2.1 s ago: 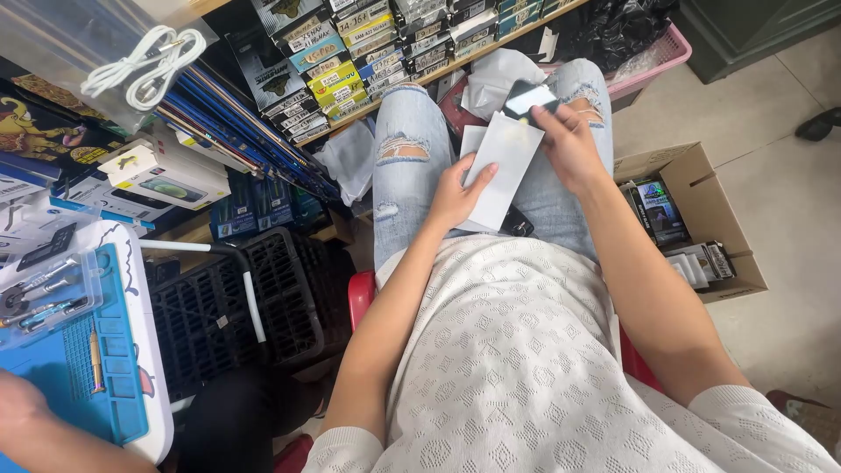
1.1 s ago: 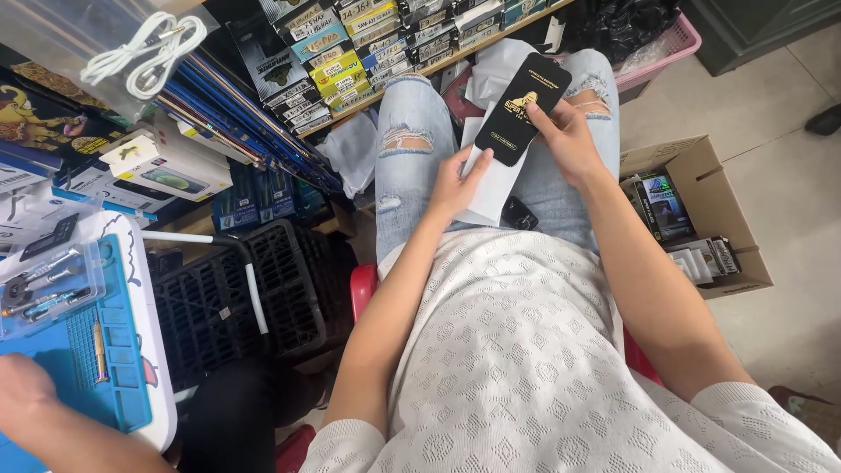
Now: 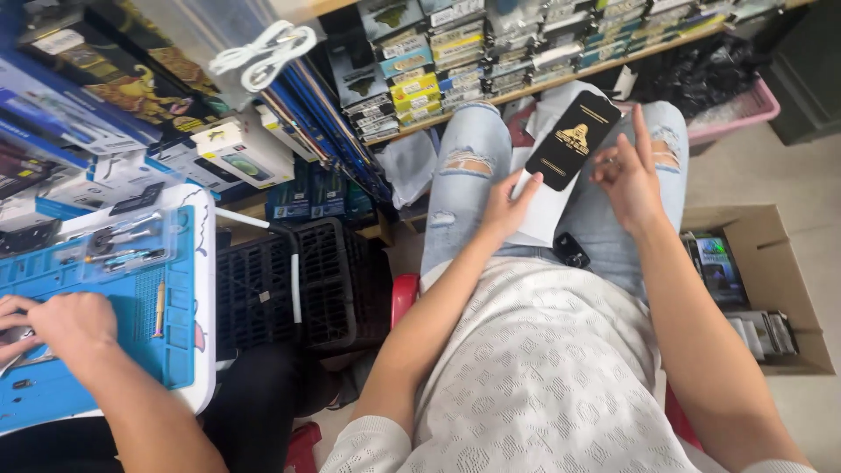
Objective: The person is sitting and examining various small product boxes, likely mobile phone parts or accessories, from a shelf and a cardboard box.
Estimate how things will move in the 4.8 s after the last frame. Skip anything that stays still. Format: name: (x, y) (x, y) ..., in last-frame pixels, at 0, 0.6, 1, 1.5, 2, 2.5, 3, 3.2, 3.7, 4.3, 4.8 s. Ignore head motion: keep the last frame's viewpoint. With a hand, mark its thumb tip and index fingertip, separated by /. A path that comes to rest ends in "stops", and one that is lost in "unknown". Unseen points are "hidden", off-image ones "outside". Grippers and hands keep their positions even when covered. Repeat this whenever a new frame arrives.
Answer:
black screen protector with gold logo: (573, 139) (571, 141) (580, 148) (587, 151) (580, 141) (575, 139) (572, 135) (584, 145) (580, 140) (580, 146) (586, 153)
right hand: (619, 136)/(636, 109) (556, 175)/(539, 160) (574, 160)/(572, 132) (598, 141)/(597, 113) (557, 187)/(538, 170) (576, 164)/(568, 135) (575, 167)/(558, 161) (612, 139)/(625, 107) (560, 185)/(539, 169) (548, 194)/(540, 156) (604, 141)/(628, 103)

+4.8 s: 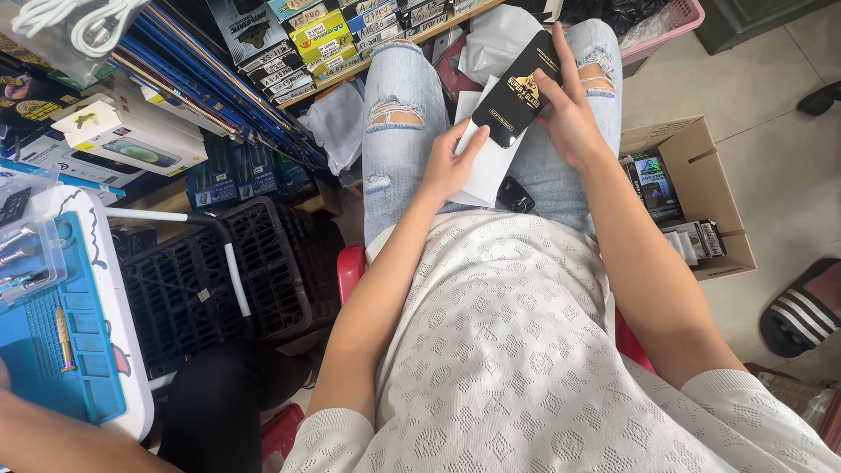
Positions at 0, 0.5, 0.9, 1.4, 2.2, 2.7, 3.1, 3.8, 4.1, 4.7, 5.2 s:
black screen protector with gold logo: (519, 88) (509, 74) (509, 77) (498, 68) (509, 99) (554, 59) (534, 67) (534, 65) (533, 66) (527, 70) (526, 89)
white paper sleeve: (486, 160) (481, 156) (482, 156) (474, 149) (482, 173) (480, 162) (484, 162) (480, 160) (485, 157) stops
white paper sleeve: (467, 105) (453, 103) (455, 103) (445, 103) (467, 109) (459, 113) (461, 113) (456, 113) (458, 112) (462, 109) (465, 114)
left hand: (486, 129)/(495, 132) (476, 120)/(483, 126) (476, 122)/(486, 122) (466, 118)/(466, 112) (483, 114)/(483, 114) (478, 127)/(481, 125) (478, 124)/(486, 127) (470, 127)/(474, 127) (477, 119)/(478, 118) (480, 122)/(488, 121) (495, 129)/(484, 120)
right hand: (536, 72)/(557, 24) (498, 124)/(477, 106) (525, 83)/(536, 37) (505, 111)/(489, 107) (504, 106)/(503, 97) (552, 69)/(552, 60) (528, 87)/(533, 74) (523, 81)/(529, 88) (527, 82)/(532, 75) (523, 90)/(523, 73) (528, 83)/(557, 29)

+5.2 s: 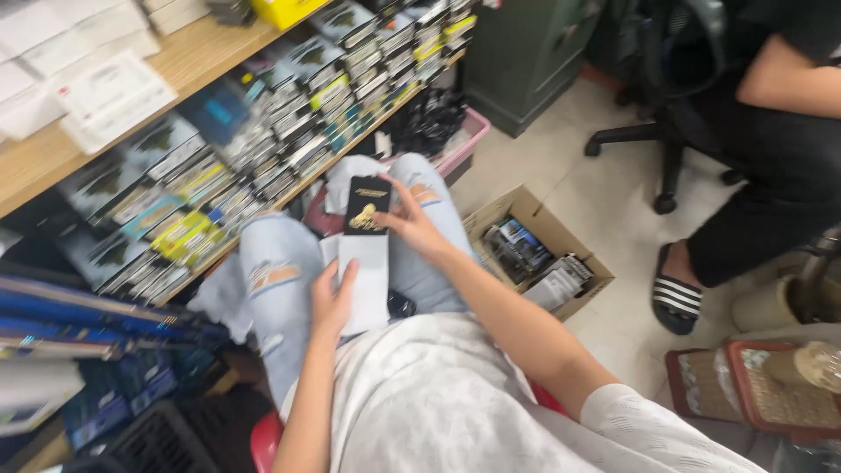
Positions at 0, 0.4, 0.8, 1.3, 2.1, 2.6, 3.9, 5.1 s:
white paper sleeve: (363, 281) (363, 284) (361, 285) (359, 285) (361, 264) (358, 262) (547, 261) hidden
white paper sleeve: (328, 252) (330, 251) (327, 250) (327, 250) (329, 253) (326, 254) (362, 275) (357, 280)
left hand: (356, 256)/(349, 250) (358, 256)/(354, 248) (356, 256)/(354, 249) (353, 257)/(351, 249) (357, 257)/(357, 252) (353, 256)/(354, 250) (353, 255)/(368, 250) (363, 269)/(334, 236)
right hand: (365, 216)/(371, 173) (367, 224)/(370, 176) (363, 228)/(362, 182) (363, 233)/(362, 183) (368, 221)/(374, 175) (366, 225)/(362, 199) (562, 254)/(565, 249) (356, 231)/(354, 233)

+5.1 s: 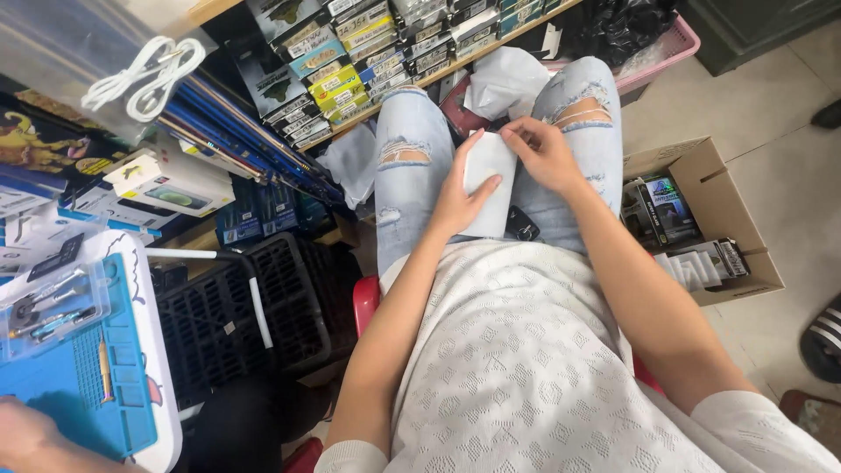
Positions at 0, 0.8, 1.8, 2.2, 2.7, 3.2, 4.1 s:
white paper sleeve: (488, 184) (495, 185) (495, 183) (494, 185) (493, 182) (509, 172) (505, 173)
left hand: (499, 175)/(481, 128) (510, 182)/(500, 158) (52, 418)/(107, 381) (53, 437)/(107, 395) (116, 322)/(173, 272) (514, 192)/(509, 194) (499, 177)/(494, 202)
right hand: (505, 130)/(501, 133) (508, 137)/(506, 143) (515, 138)/(518, 144) (513, 140)/(516, 146) (511, 138)/(507, 140) (529, 122)/(524, 126) (526, 116)/(525, 121)

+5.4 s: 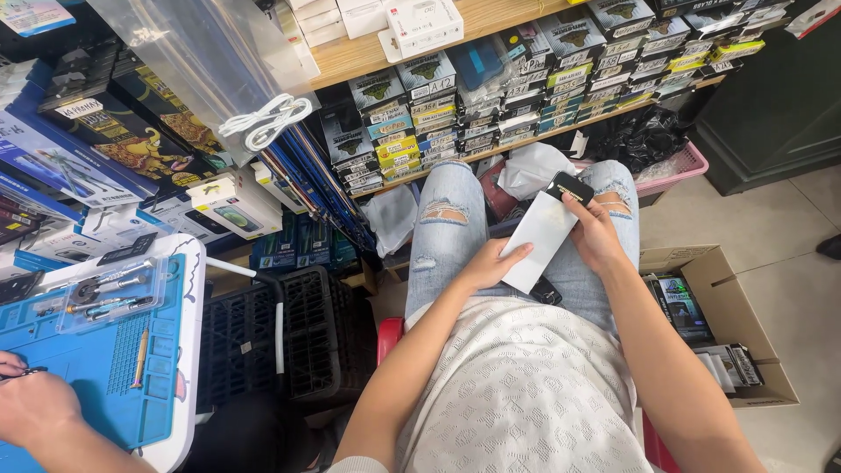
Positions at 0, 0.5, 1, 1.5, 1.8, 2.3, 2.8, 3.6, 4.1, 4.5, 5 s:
white paper sleeve: (536, 242) (528, 235) (520, 240) (507, 235) (511, 237) (508, 234) (512, 234) (508, 237) (510, 245) (509, 230) (506, 227)
black screen protector with gold logo: (566, 193) (606, 186) (554, 211) (534, 200) (540, 201) (534, 199) (542, 204) (543, 205) (549, 213) (540, 197) (533, 193)
left hand: (531, 246)/(523, 264) (531, 233)/(529, 254) (527, 241)/(520, 261) (517, 228)/(513, 251) (518, 232)/(512, 253) (520, 224)/(518, 247) (525, 230)/(522, 249) (526, 231)/(515, 241) (521, 238)/(517, 250) (516, 228)/(516, 237) (515, 218)/(515, 237)
right hand: (563, 194)/(558, 193) (633, 170)/(613, 166) (562, 192)/(562, 186) (520, 224)/(509, 201) (533, 213)/(519, 200) (520, 229)/(508, 211) (557, 190)/(571, 157) (553, 198)/(561, 168) (562, 199)/(562, 175) (524, 239)/(510, 219) (537, 210)/(526, 193)

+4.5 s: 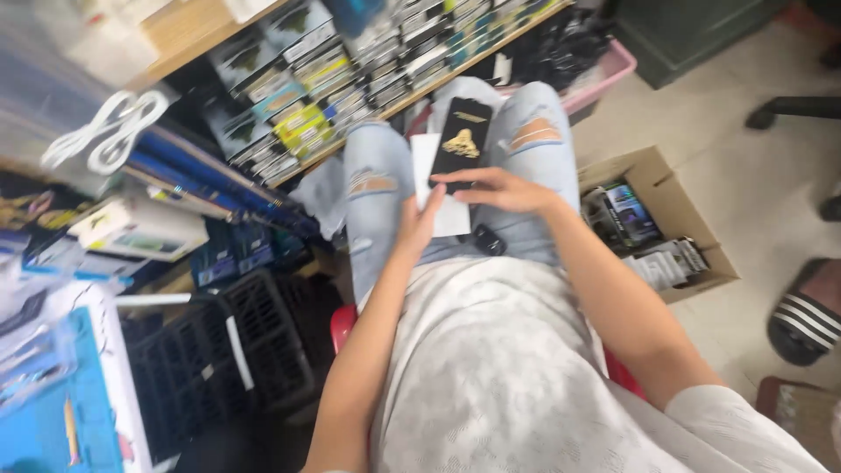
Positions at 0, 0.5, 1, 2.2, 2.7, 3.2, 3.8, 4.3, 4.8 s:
white paper sleeve: (440, 187) (434, 186) (437, 186) (447, 191) (448, 202) (453, 203) (458, 204) (453, 204) (450, 202)
black screen protector with gold logo: (461, 145) (453, 143) (456, 143) (472, 150) (493, 128) (496, 107) (484, 125) (471, 140) (457, 152)
right hand: (453, 196)/(434, 177) (460, 161)/(445, 145) (475, 147)/(461, 139) (471, 151)/(470, 138) (495, 129)/(495, 119) (501, 127)/(503, 112) (487, 137)/(483, 117) (484, 141)/(502, 85) (472, 157)/(468, 119)

